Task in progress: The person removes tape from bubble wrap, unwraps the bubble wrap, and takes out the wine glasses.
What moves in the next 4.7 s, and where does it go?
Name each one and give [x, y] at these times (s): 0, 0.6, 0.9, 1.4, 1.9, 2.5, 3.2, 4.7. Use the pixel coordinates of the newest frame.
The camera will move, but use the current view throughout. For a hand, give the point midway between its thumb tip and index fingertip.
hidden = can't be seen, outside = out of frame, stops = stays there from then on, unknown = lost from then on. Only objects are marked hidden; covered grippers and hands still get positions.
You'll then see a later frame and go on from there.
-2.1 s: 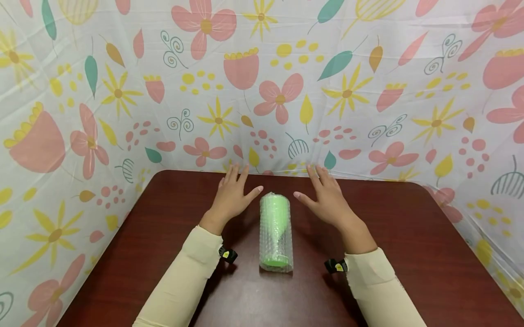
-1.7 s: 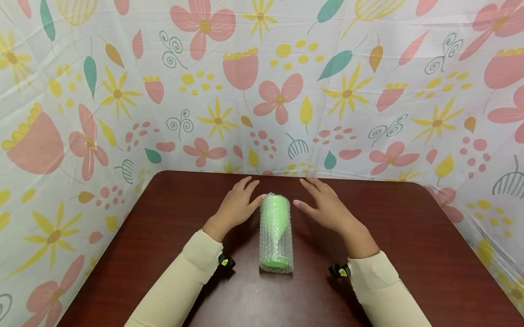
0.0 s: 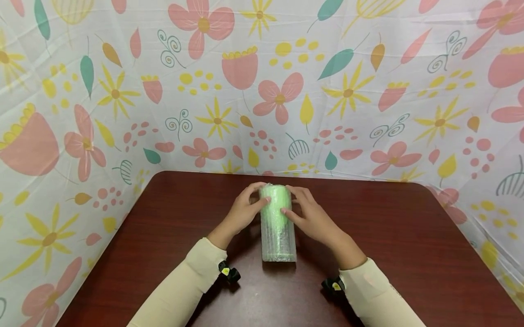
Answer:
green wine glass in bubble wrap: [278, 223] [279, 217] [278, 214] [276, 214] [274, 216] [273, 217] [272, 217] [269, 214]
right hand: [292, 199] [299, 188] [300, 187] [305, 188] [306, 189] stops

